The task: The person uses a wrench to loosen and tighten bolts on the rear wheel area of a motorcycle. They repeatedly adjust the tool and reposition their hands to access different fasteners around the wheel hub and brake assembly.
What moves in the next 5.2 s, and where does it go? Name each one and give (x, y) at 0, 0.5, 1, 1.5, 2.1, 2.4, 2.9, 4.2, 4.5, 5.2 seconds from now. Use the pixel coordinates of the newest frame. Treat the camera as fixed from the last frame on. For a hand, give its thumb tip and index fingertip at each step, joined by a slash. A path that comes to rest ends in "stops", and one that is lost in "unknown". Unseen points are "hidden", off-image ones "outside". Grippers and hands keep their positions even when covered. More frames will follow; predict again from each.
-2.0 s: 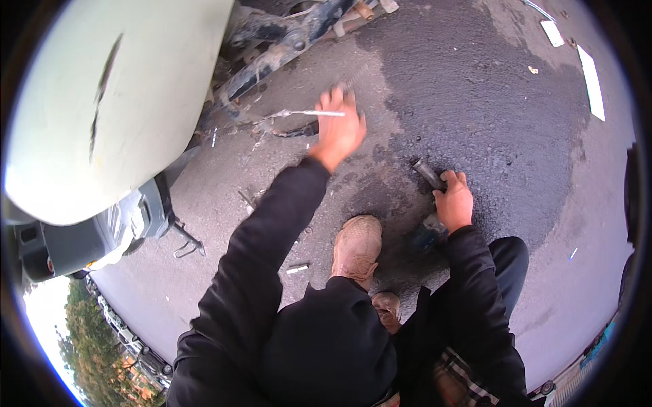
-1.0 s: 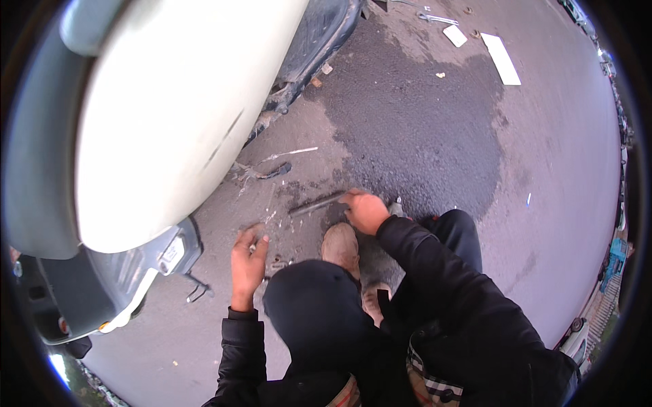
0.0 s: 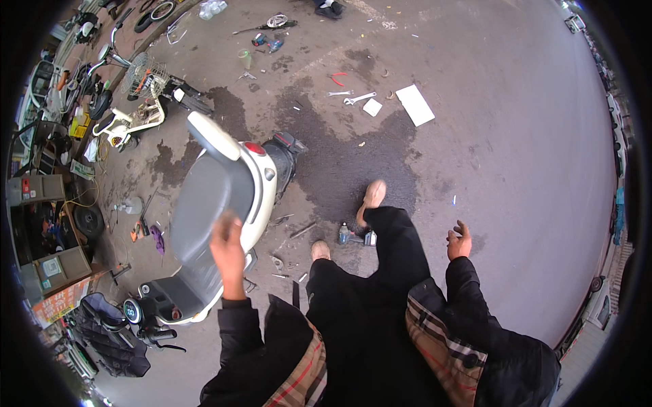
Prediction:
large silver adjustable wrench: (360, 99) (360, 99) (360, 99) (364, 104) (344, 81) (298, 62) (264, 87) (267, 161) (268, 164) (262, 173)
left hand: (235, 220)/(230, 214) (211, 148)/(196, 160) (180, 196)/(173, 221) (173, 159)/(164, 188) (180, 184)/(177, 215) (198, 196)/(199, 222) (218, 197)/(218, 211) unknown
right hand: (450, 234)/(458, 221) (451, 147)/(450, 142) (386, 102)/(386, 98) (370, 107)/(367, 102) (351, 87)/(351, 87) (299, 67)/(301, 71) (260, 94)/(264, 96) (269, 161)/(267, 163) (273, 165)/(271, 168) (264, 170)/(259, 173)

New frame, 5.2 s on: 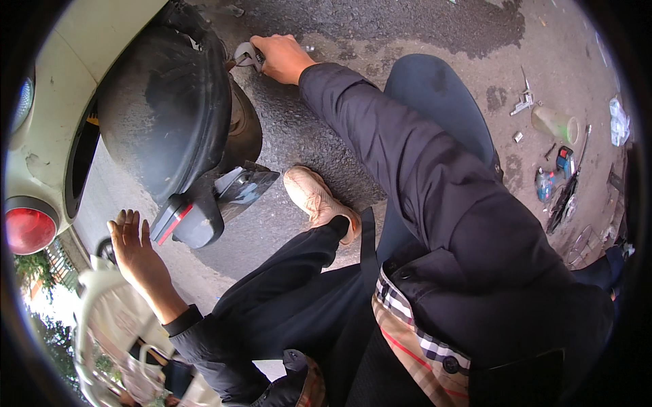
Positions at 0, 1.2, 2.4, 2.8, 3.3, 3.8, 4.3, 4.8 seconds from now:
large silver adjustable wrench: (257, 58) (245, 54) (251, 57) (249, 58) (249, 56) (247, 56) (270, 37) (282, 43)
left hand: (111, 232)/(120, 214) (91, 261)/(98, 225) (86, 278)/(88, 243) (127, 222)/(143, 205) (194, 209)/(209, 196) (191, 222)/(203, 208) (180, 191)/(199, 177) (176, 182)/(205, 164)
right hand: (262, 63)/(256, 50) (244, 54)/(237, 48) (241, 63)/(240, 50) (245, 62)/(243, 52) (243, 62)/(242, 50) (248, 59)/(245, 50) (266, 42)/(265, 43) (275, 49)/(274, 45)

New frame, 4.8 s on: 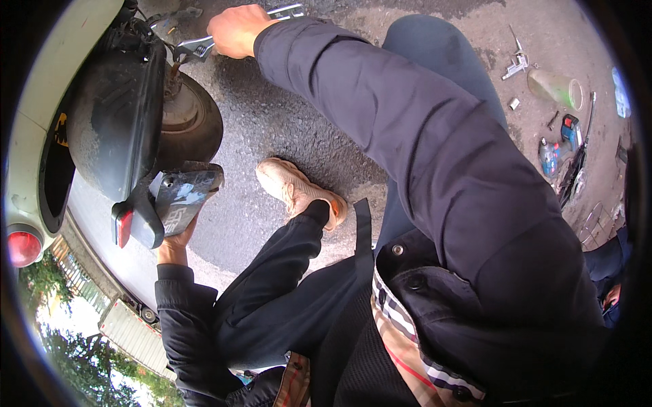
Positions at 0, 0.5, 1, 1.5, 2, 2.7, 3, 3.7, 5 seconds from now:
large silver adjustable wrench: (229, 36) (220, 73) (219, 71) (223, 73) (331, 90) (300, 165) (296, 159) (291, 147) (156, 205)
left hand: (149, 187)/(175, 166) (155, 186)/(178, 167) (154, 189)/(175, 171) (154, 198)/(167, 180) (198, 177)/(207, 167) (185, 191)/(192, 177) (170, 161)/(176, 145) (162, 135)/(157, 114) (183, 254)/(188, 246)
right hand: (222, 44)/(223, 40) (219, 80)/(229, 76) (217, 82)/(228, 78) (221, 83)/(227, 75) (278, 76)/(274, 69) (299, 172)/(301, 168) (294, 163)/(299, 164) (297, 158)/(304, 158) (166, 230)/(176, 239)

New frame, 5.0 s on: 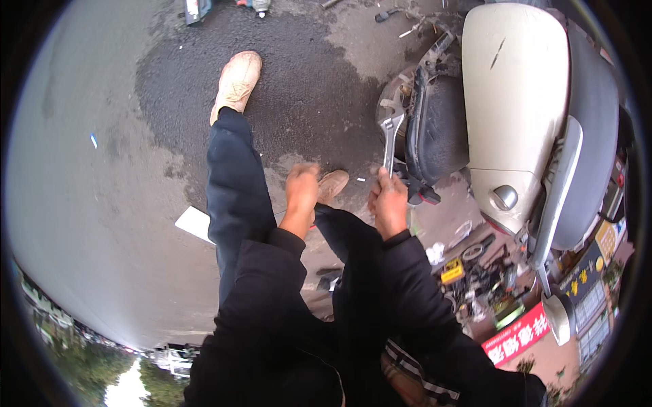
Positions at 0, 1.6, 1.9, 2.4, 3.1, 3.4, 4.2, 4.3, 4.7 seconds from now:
large silver adjustable wrench: (390, 148) (375, 127) (377, 129) (382, 123) (375, 117) (376, 114) (370, 112) (367, 108) (363, 116)
left hand: (321, 157)/(323, 152) (394, 92)/(386, 101) (404, 100)/(392, 104) (402, 104)/(387, 106) (404, 101)/(387, 103) (406, 98)/(383, 101) (402, 98)/(385, 101) (401, 94)/(385, 98) (400, 78)/(391, 75)
right hand: (382, 167)/(374, 175) (353, 140)/(347, 140) (361, 139)/(358, 138) (366, 141)/(365, 139) (365, 131)/(359, 118) (364, 130)/(360, 121) (364, 117)/(347, 114) (364, 111)/(346, 111) (351, 127)/(336, 137)

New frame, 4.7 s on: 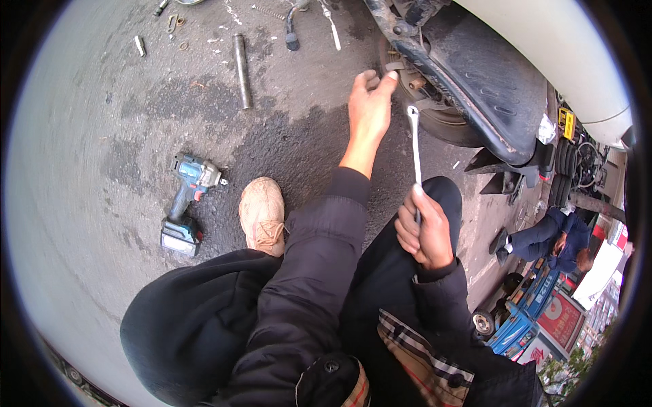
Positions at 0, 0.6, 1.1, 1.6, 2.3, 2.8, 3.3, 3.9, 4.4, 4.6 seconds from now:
large silver adjustable wrench: (416, 160) (417, 180) (379, 161) stops
left hand: (388, 72)/(376, 75) (386, 49)/(393, 50) (389, 56)/(394, 64) (388, 53)/(398, 61) (383, 59)/(390, 67) (333, 43)/(338, 46) unknown
right hand: (419, 185)/(417, 212) (409, 174)/(409, 189) (439, 127)/(448, 122) (437, 123)/(446, 115) (430, 124)/(439, 118) (344, 167)/(351, 172) (333, 168)/(338, 168) (341, 180)/(346, 173) (342, 185)/(345, 177) (341, 188)/(345, 180)

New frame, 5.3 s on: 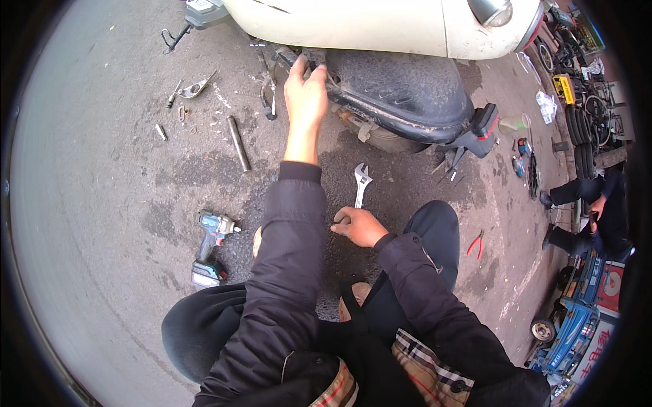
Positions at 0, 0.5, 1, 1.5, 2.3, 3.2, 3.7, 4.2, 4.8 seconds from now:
left hand: (320, 66)/(304, 59) (331, 54)/(318, 58) (335, 55)/(322, 60) (334, 56)/(321, 60) (323, 62)/(301, 56) stops

